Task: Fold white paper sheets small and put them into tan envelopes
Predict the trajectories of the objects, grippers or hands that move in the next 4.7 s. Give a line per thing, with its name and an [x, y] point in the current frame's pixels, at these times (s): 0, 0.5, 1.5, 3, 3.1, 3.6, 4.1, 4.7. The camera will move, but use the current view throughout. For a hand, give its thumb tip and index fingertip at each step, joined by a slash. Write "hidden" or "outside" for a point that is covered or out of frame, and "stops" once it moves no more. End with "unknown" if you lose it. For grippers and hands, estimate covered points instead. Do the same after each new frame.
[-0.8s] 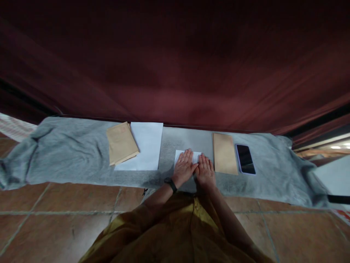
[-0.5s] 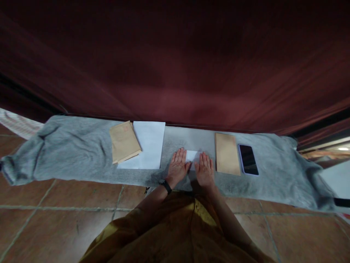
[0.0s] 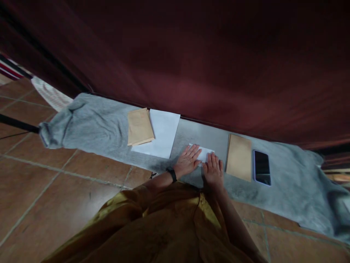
small folded white paper: [200, 156] [200, 157] [200, 155] [200, 157] [200, 157] [197, 156] [205, 139] [201, 157]
left hand: [200, 162]/[201, 151] [202, 172]/[208, 162] [206, 159]/[212, 152] [199, 181]/[204, 169] [199, 181]/[204, 169] [200, 181]/[204, 169] [196, 178]/[204, 169] [200, 168]/[201, 157]
right hand: [204, 164]/[209, 154] [207, 168]/[207, 156] [204, 172]/[206, 161] [206, 177]/[206, 166] [206, 174]/[207, 163] [205, 156]/[205, 148] [216, 148]/[214, 146] [204, 169]/[201, 164]

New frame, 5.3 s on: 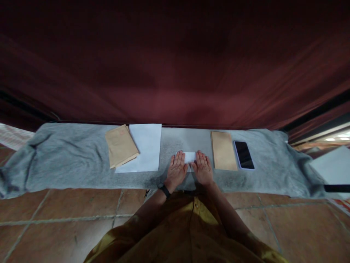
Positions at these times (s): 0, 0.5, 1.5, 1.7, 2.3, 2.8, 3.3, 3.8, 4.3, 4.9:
left hand: [186, 166]/[184, 155] [185, 165]/[183, 153] [192, 170]/[192, 158] [192, 171]/[194, 158] [192, 170]/[193, 159] [186, 168]/[181, 156] [194, 167]/[192, 156] [184, 165]/[185, 154] [182, 164]/[180, 153] [191, 171]/[189, 159]
right hand: [193, 164]/[196, 154] [196, 164]/[200, 154] [193, 168]/[193, 159] [193, 168]/[192, 160] [193, 167]/[193, 158] [194, 167]/[198, 157] [197, 168]/[199, 157] [188, 164]/[190, 155] [194, 164]/[199, 154] [195, 165]/[200, 155]

